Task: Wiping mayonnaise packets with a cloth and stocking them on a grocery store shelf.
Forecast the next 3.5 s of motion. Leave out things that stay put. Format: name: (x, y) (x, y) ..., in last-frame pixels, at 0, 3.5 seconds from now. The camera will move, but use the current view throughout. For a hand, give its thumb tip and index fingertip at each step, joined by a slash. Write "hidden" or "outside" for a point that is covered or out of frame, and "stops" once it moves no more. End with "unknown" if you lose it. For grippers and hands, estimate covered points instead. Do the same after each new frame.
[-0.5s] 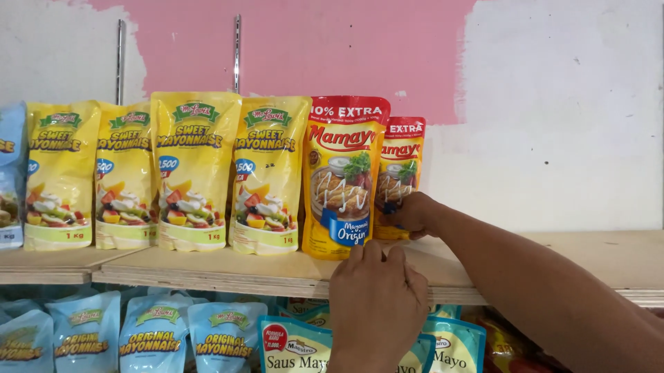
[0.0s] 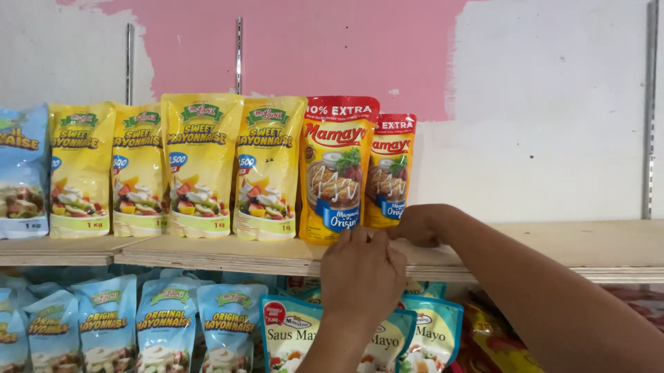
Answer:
right hand: (386, 237)/(405, 240) outside

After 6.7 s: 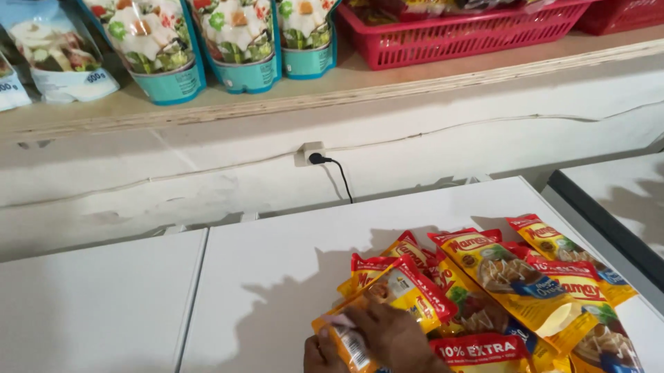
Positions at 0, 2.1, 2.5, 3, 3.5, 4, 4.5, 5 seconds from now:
yellow and red Mamayo mayonnaise pouch: (386, 311) (363, 319) (446, 309) (503, 252) outside hidden hidden outside
left hand: (329, 347)/(341, 354) (347, 323)/(332, 298) (384, 277)/(406, 267) (491, 217)/(487, 220) (547, 74)/(542, 96) unknown
right hand: (353, 333)/(351, 307) (412, 331)/(414, 331) (460, 309)/(421, 306) (480, 293)/(472, 262) unknown

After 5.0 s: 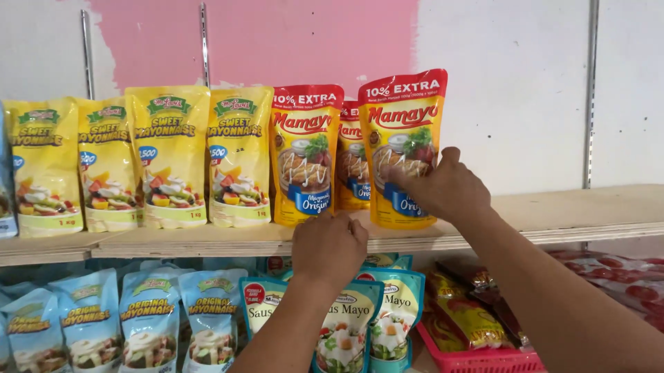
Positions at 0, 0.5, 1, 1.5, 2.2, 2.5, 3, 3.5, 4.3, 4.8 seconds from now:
yellow and red Mamayo mayonnaise pouch: (403, 150) (376, 156) (362, 157) (359, 156) (361, 154) (361, 154) hidden hidden hidden hidden
left hand: (356, 222)/(344, 232) (354, 225)/(343, 231) (354, 229)/(344, 234) (353, 230)/(342, 234) (348, 226)/(337, 229) (372, 253)/(359, 245) unknown
right hand: (399, 163)/(445, 167) (370, 195)/(395, 171) (353, 193)/(379, 173) (353, 209)/(377, 181) (363, 229)/(389, 222) (436, 326)/(438, 278) unknown

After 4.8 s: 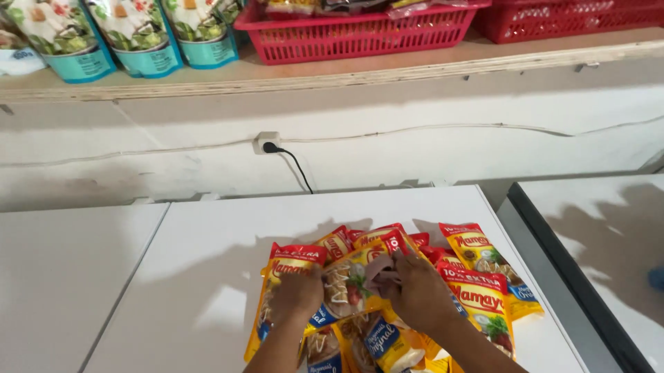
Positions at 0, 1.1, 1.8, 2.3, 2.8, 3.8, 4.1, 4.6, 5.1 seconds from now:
yellow and red Mamayo mayonnaise pouch: (351, 282) (326, 270) (319, 283) (313, 278) (309, 281) (306, 295) (320, 287) (290, 292) (298, 291)
small pink cloth: (380, 273) (285, 265) (324, 233) (355, 232) (353, 246) (328, 252) (247, 305) (268, 278) hidden
left hand: (317, 262)/(301, 274) (263, 276)/(282, 286) (272, 284)/(288, 297) (260, 289)/(283, 292) (299, 334)/(284, 310) (246, 293)/(267, 307) (252, 304)/(267, 303) (236, 280)/(251, 290) (292, 304)/(293, 268)
right hand: (390, 284)/(396, 254) (299, 282)/(285, 263) (333, 245)/(334, 236) (352, 245)/(355, 237) (352, 248)/(366, 240) (326, 261)/(330, 255) (270, 292)/(270, 274) (291, 289)/(286, 275) unknown

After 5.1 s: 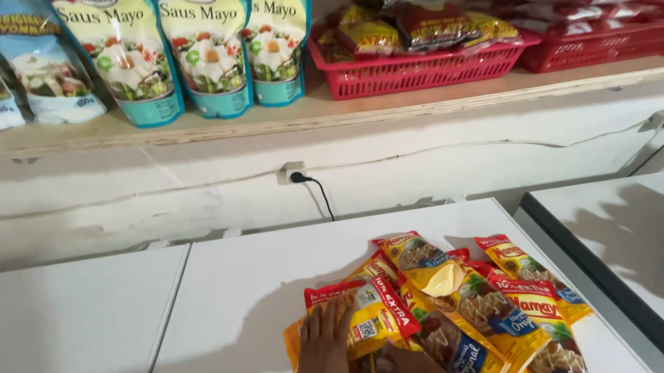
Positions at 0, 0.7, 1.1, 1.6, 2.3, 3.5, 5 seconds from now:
yellow and red Mamayo mayonnaise pouch: (358, 321) (387, 290) (420, 289) (437, 233) outside outside outside
left hand: (352, 336)/(348, 297) (363, 300)/(376, 289) (428, 316)/(416, 297) (465, 262)/(441, 230) outside outside outside

